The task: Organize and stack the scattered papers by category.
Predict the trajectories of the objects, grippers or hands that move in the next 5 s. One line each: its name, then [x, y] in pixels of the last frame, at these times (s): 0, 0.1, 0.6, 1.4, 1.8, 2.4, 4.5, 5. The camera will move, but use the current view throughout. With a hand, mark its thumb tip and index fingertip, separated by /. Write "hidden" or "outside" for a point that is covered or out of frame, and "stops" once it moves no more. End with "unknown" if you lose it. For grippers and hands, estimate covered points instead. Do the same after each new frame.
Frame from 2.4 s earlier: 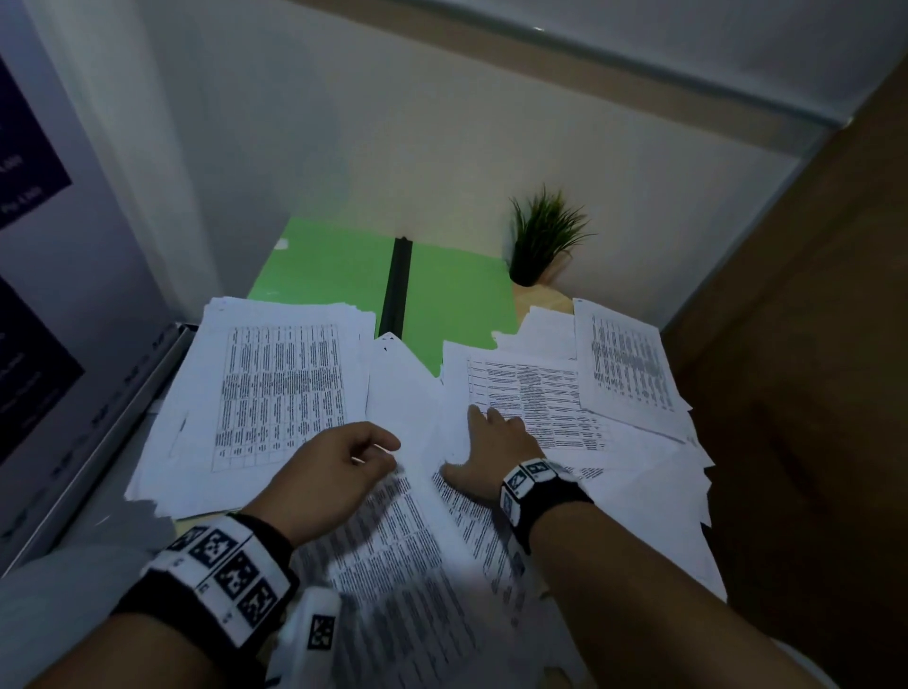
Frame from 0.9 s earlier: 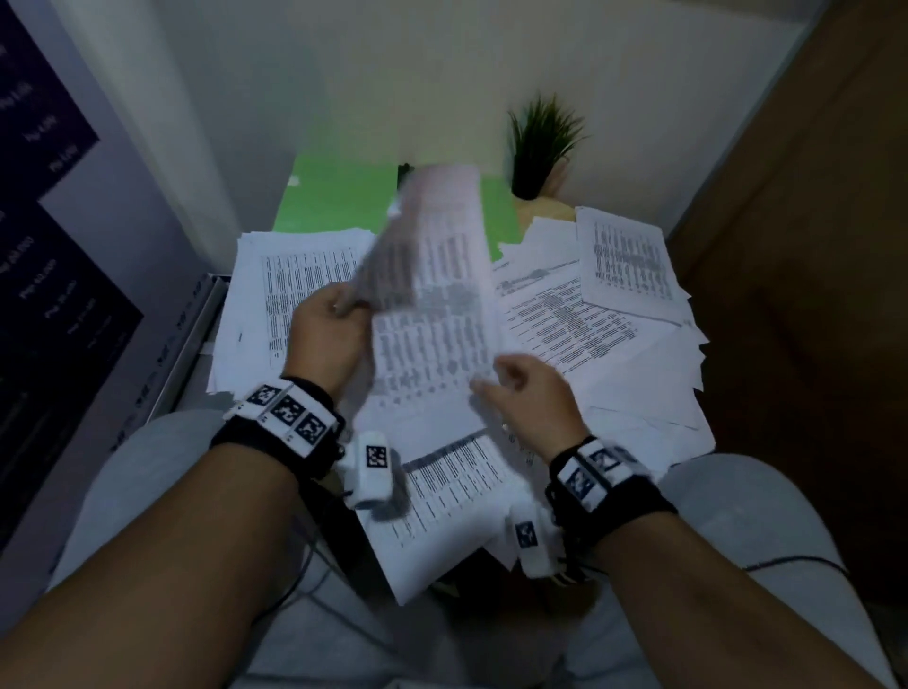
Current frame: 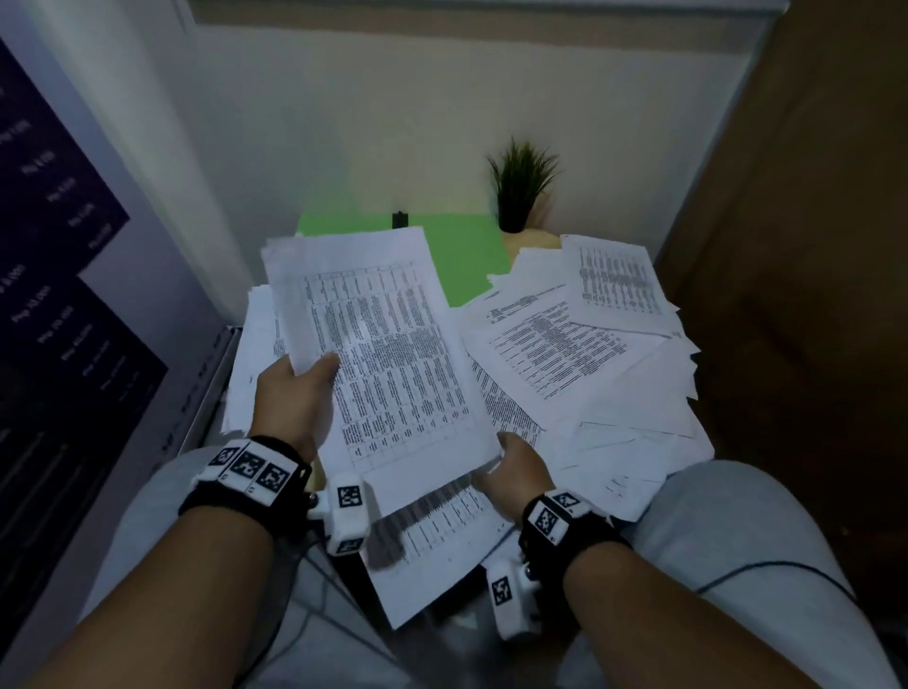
printed table sheet: [380, 355] [380, 356] [439, 381] [386, 400] [415, 367] [452, 339] [302, 354] [302, 354]
printed table sheet: [433, 533] [447, 528] [527, 313] hidden hidden hidden hidden hidden
printed text sheet: [553, 348] [553, 348] [553, 348] [538, 336] [441, 350] hidden hidden hidden
printed table sheet: [616, 281] [616, 281] [616, 281] [616, 281] [616, 281] [616, 281] [616, 281] [605, 257]
left hand: [332, 351]/[329, 348] [332, 350]/[327, 344] [390, 364]/[380, 371] [348, 376]/[354, 368] [404, 357]/[424, 346] [394, 340]/[398, 331] unknown
right hand: [475, 473]/[482, 451] [490, 461]/[489, 470] [551, 386]/[543, 374] [543, 396]/[541, 414] [455, 347]/[462, 369] [508, 328]/[551, 292] [591, 332]/[601, 301] [593, 273]/[586, 271]

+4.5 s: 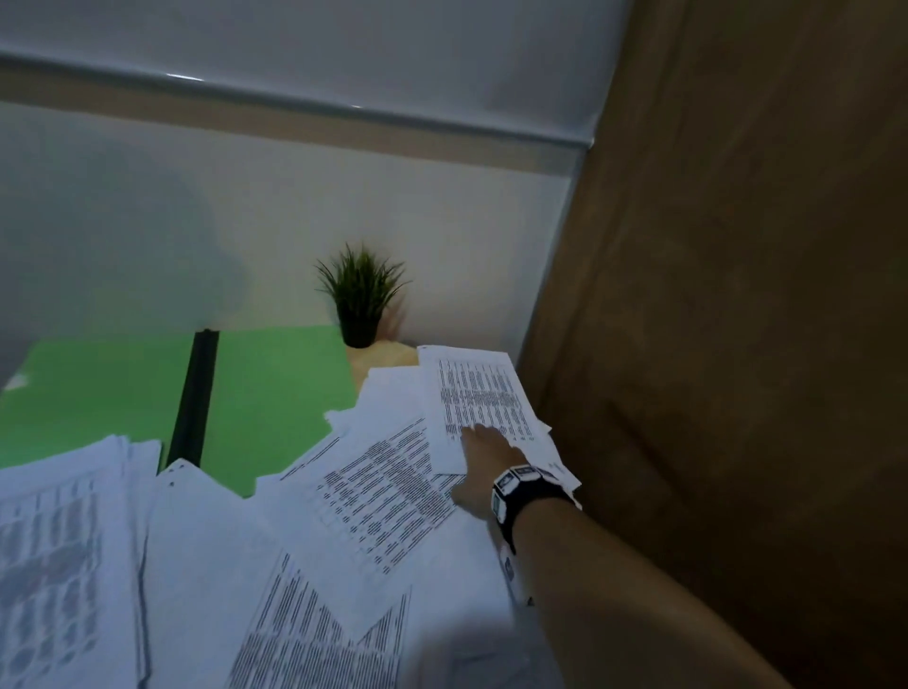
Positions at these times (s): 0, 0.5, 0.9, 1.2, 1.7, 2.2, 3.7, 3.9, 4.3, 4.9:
printed table sheet: [478, 402] [463, 385] [208, 445] [70, 644] outside [126, 532] outside outside [140, 650] [217, 593]
printed text sheet: [383, 497] [383, 497] [383, 497] [383, 497] [375, 503] [234, 570] hidden hidden hidden hidden
right hand: [456, 491]/[465, 440] [448, 419]/[440, 415] [235, 633]/[145, 581] outside [373, 609]/[365, 597] [217, 630]/[205, 609] [410, 498]/[350, 505] [418, 517]/[379, 481] [298, 599]/[264, 589] [337, 633]/[319, 578]

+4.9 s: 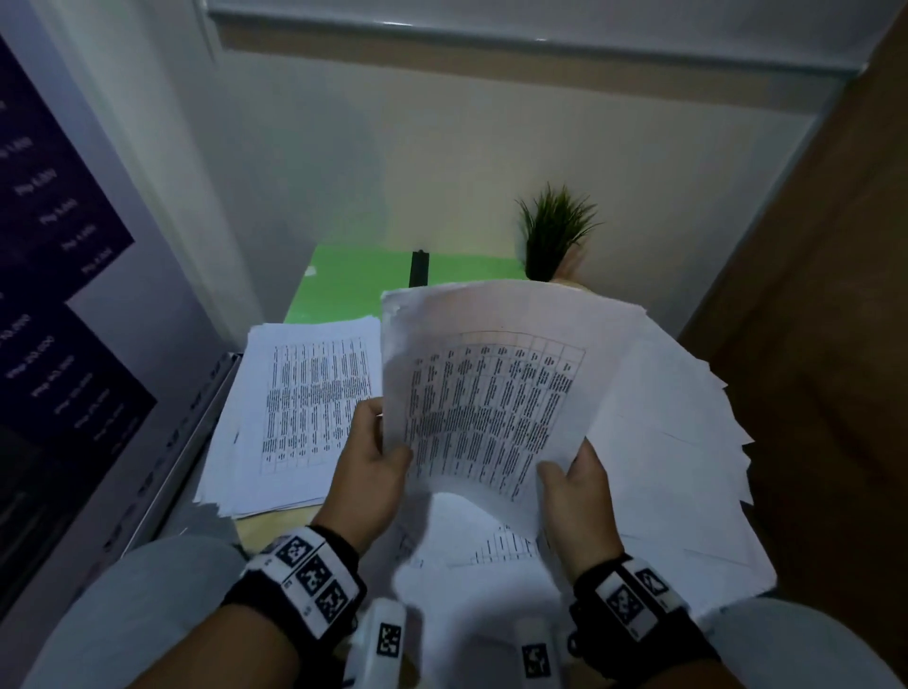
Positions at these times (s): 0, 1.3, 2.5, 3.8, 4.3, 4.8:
printed table sheet: [490, 405] [311, 401] [314, 418] stops
sheet with red SECURITY heading: hidden [446, 449] [500, 428] [395, 440] [395, 421] [447, 422]
sheet with red TASKLIST heading: hidden hidden hidden [527, 421] [554, 384] [502, 505]
left hand: [401, 448]/[406, 413] [232, 427]/[233, 399] [446, 463]/[425, 407] [350, 399]/[353, 392] [348, 396]/[354, 385] [410, 429]/[420, 404]
right hand: [545, 466]/[538, 425] [556, 485]/[554, 483] [581, 415]/[559, 391] [571, 393]/[576, 407] [641, 373]/[603, 320] [554, 392]/[565, 395]

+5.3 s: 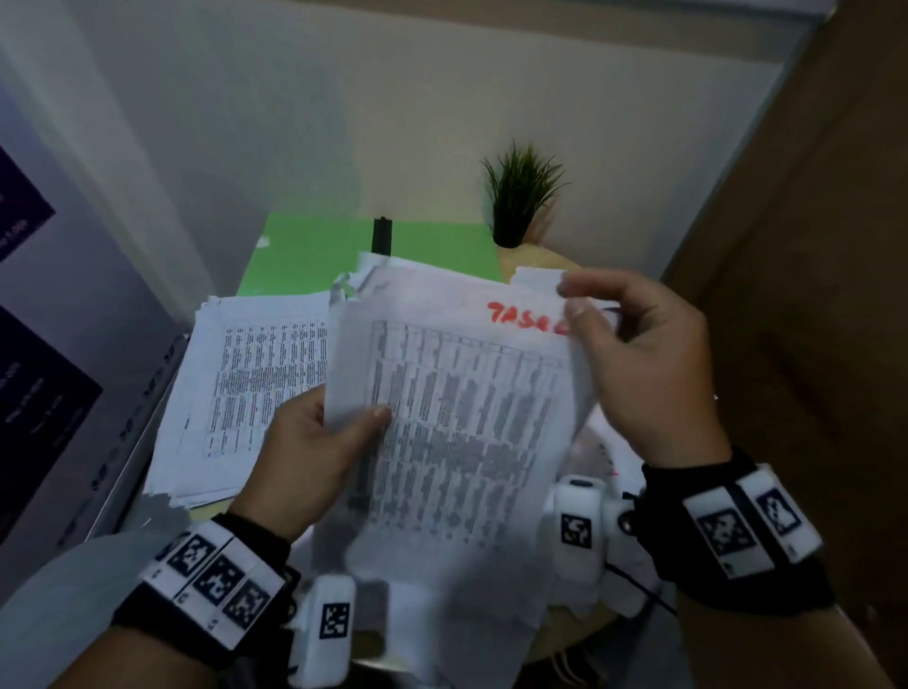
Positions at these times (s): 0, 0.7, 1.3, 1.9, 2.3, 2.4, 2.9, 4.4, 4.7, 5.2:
sheet with red TASKLIST heading: [454, 433] [365, 426] [372, 436] [317, 357] hidden hidden hidden hidden hidden hidden
sheet with black TASKLIST heading: hidden [506, 436] [524, 354] [429, 368] [477, 353] [452, 383] [436, 362] [254, 385] stops
printed table sheet with blank back: [598, 338] [598, 338] [598, 338] [598, 338] [598, 338] [598, 338] [598, 338] [598, 338] [568, 318] [562, 315]
left hand: [382, 406]/[381, 401] [308, 396]/[304, 401] [316, 406]/[314, 398] [339, 403]/[347, 388] [363, 389]/[351, 329] [364, 402]/[354, 337] [363, 437]/[363, 419] [354, 458]/[367, 438] [353, 465]/[367, 444] [348, 466]/[364, 447]
right hand: [572, 299]/[569, 283] [484, 497]/[534, 422] [592, 386]/[590, 371] [502, 425]/[491, 382] [525, 397]/[564, 348] [521, 406]/[548, 354] [492, 462]/[480, 435] [582, 377]/[586, 340] [590, 370]/[586, 355] [594, 380]/[582, 360]

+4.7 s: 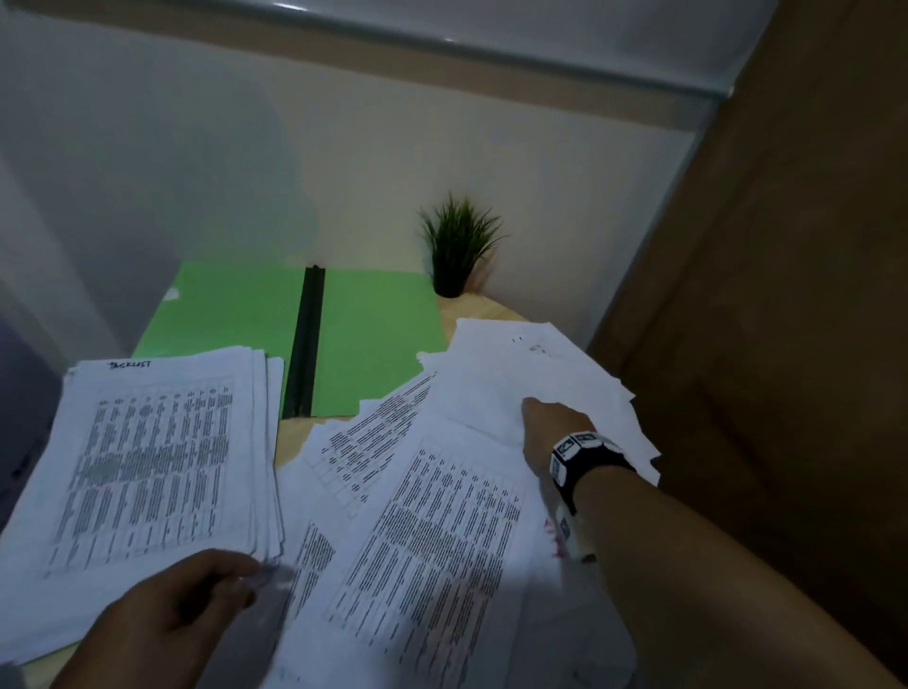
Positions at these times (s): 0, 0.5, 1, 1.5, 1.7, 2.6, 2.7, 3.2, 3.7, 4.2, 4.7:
printed table sheet with blank back: [504, 391] [498, 387] [490, 380] [145, 575] [197, 632] [223, 548] [233, 572] outside outside [253, 533] [217, 526]
printed table sheet: [430, 557] [430, 557] [430, 557] [430, 557] [430, 557] [430, 557] [444, 543] hidden hidden hidden hidden
sheet with red SECURITY heading: hidden hidden [492, 431] [492, 431] [492, 431] [492, 431] [492, 431] [492, 431] [492, 431] [492, 431] [464, 454]
left hand: [247, 591]/[263, 565] [242, 590]/[261, 567] [253, 575]/[271, 557] [259, 515]/[230, 449] [254, 514]/[241, 514] [235, 498]/[239, 508] [250, 509]/[255, 517] [319, 579]/[336, 571] [303, 560]/[305, 593] [212, 502]/[215, 519] [191, 499]/[197, 470]
right hand: [533, 433]/[529, 415] [538, 443]/[525, 421] [559, 407]/[545, 403] [406, 488]/[396, 462] [407, 484]/[388, 500] [514, 478]/[515, 452] [512, 452]/[514, 453] [491, 528]/[494, 521] [537, 523]/[477, 481] [489, 454]/[512, 404] [548, 408]/[543, 411]

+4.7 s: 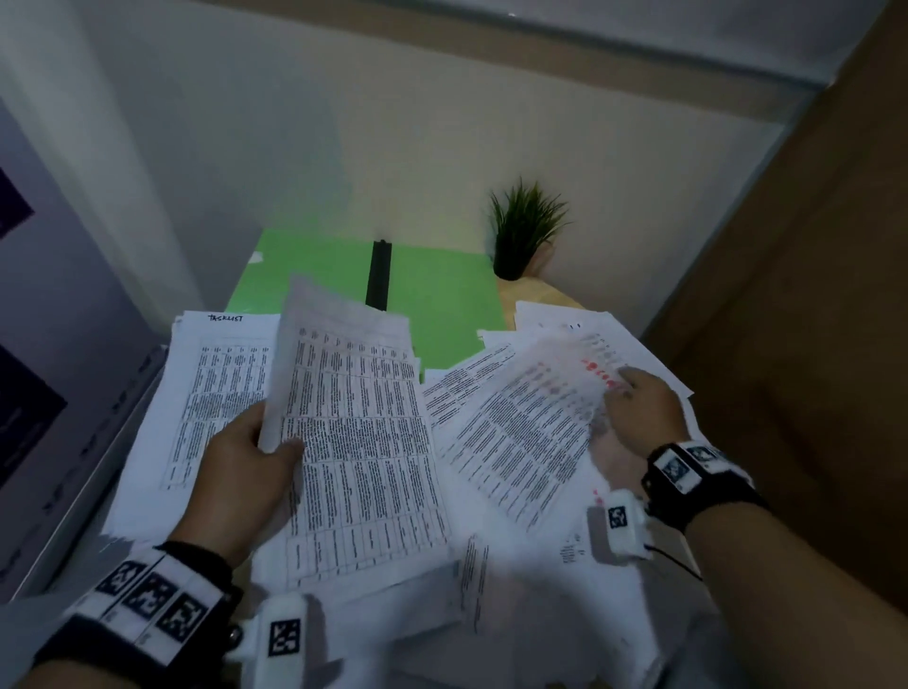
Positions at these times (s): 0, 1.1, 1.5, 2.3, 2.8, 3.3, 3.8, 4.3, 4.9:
printed table sheet with blank back: [357, 448] [305, 363] [450, 344] hidden hidden hidden hidden hidden hidden
sheet with red SECURITY heading: [528, 426] [544, 478] [454, 538] [443, 375] [425, 417] [345, 369] [240, 386] [267, 399] [267, 399]
printed table sheet: [461, 386] [461, 386] [461, 386] [461, 386] [461, 386] [461, 386] [461, 386] [461, 386] [504, 412]
left hand: [298, 435]/[305, 410] [222, 384]/[226, 345] [385, 456]/[408, 463] [357, 420]/[380, 383] [341, 457]/[352, 409] [251, 433]/[263, 395] [147, 427]/[157, 401] [276, 435]/[289, 419] [355, 523]/[375, 503]
right hand: [613, 391]/[606, 393] [662, 348]/[659, 377] [538, 405]/[547, 415] [522, 420]/[521, 378] [489, 485]/[488, 437] [518, 475]/[518, 452] [532, 469]/[534, 449] [564, 414]/[575, 397] [587, 385]/[587, 388]

